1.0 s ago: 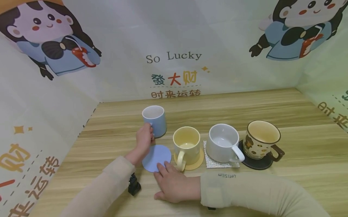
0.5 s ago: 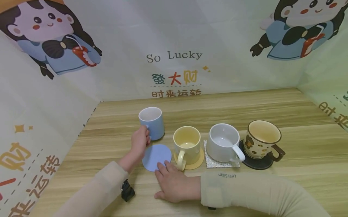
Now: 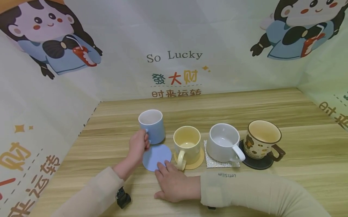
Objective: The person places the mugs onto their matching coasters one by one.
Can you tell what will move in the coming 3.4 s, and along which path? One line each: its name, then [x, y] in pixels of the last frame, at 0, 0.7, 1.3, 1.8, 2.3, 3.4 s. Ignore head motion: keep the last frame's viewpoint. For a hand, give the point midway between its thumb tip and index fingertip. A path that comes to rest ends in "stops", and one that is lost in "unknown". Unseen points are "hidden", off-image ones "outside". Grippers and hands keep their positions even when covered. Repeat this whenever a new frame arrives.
blue mug: [152, 127] [147, 134] [150, 138] [151, 140] [152, 144] [153, 146]
left hand: [143, 134] [138, 140] [139, 144] [140, 147] [141, 150] [145, 154]

